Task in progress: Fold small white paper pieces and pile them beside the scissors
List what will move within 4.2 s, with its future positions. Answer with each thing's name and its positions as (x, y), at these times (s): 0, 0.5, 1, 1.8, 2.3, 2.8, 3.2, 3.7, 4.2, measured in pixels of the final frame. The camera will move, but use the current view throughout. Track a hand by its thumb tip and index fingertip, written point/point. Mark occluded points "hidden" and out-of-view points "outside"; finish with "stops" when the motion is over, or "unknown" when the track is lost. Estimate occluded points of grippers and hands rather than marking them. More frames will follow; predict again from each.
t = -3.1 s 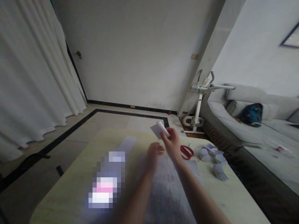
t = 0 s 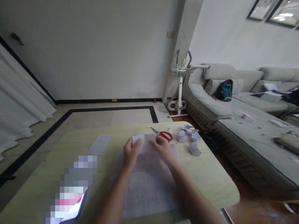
small white paper piece: (144, 142) (147, 144) (149, 147) (148, 146) (149, 146) (146, 142) (148, 146) (149, 149) (149, 150)
left hand: (141, 140)/(140, 139) (141, 140)/(142, 145) (145, 141)/(144, 148) (148, 143)/(147, 147) (148, 144)/(148, 147) (147, 142)/(147, 142) (146, 142)/(147, 144) (147, 142)/(148, 146) (147, 142)/(148, 147)
right hand: (151, 141)/(153, 144) (156, 139)/(152, 142) (155, 141)/(149, 142) (130, 175)/(130, 163) unknown

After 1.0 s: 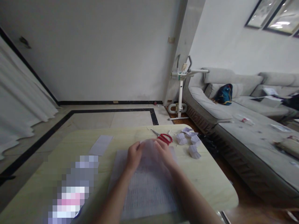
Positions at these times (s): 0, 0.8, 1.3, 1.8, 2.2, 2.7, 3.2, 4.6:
right hand: (155, 142)/(149, 143) (131, 175)/(131, 163) unknown

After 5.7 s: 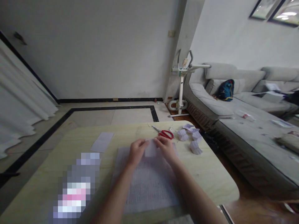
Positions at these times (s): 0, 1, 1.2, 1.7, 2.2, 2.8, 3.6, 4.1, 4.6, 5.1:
small white paper piece: (151, 148) (151, 147) (150, 146) (152, 142) (151, 141) (148, 140) (148, 137) (148, 136) (151, 135) (151, 136)
left hand: (150, 141)/(150, 144) (149, 141)/(150, 143) (148, 140)/(148, 145) (150, 141)/(150, 141) (148, 141)/(149, 141) (145, 138)/(145, 144) (148, 141)/(147, 145) (150, 141)/(150, 145) (150, 141)/(150, 147) (148, 140)/(148, 146)

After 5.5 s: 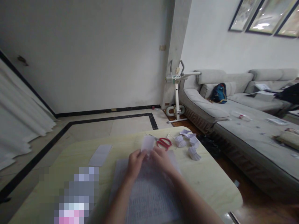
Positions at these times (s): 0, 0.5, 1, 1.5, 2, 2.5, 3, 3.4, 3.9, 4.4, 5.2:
small white paper piece: (148, 144) (148, 146) (150, 148) (153, 150) (146, 146) (144, 145) (146, 146) (148, 147) (150, 148) (153, 152) (147, 146)
left hand: (147, 150)/(147, 156) (149, 151)/(149, 158) (150, 152)/(149, 163) (153, 155)/(151, 166) (147, 150)/(146, 159) (145, 149)/(145, 157) (148, 151)/(148, 157) (150, 152)/(149, 160) (152, 154)/(150, 162) (154, 157)/(151, 166) (150, 151)/(148, 160)

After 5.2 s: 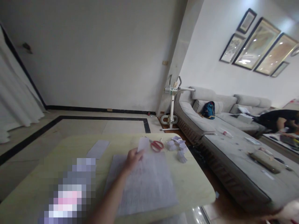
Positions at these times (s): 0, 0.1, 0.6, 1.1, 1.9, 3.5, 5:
small white paper piece: (143, 145) (144, 146) (144, 146) (144, 149) (145, 149) (140, 153) (140, 150)
left hand: (145, 150)/(142, 158) (145, 150)/(143, 157) (145, 150)/(143, 157) (147, 153)/(146, 157) (145, 151)/(145, 157) (138, 148)/(135, 145) (136, 146)/(136, 145)

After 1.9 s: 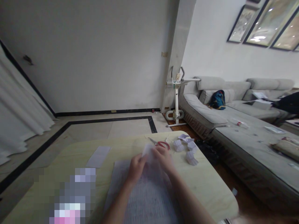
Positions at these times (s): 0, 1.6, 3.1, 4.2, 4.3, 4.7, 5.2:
small white paper piece: (148, 153) (144, 157) (143, 154) (144, 158) (145, 161) (147, 157) (146, 156)
left hand: (148, 155)/(149, 161) (140, 152)/(138, 148) (138, 150)/(138, 148) unknown

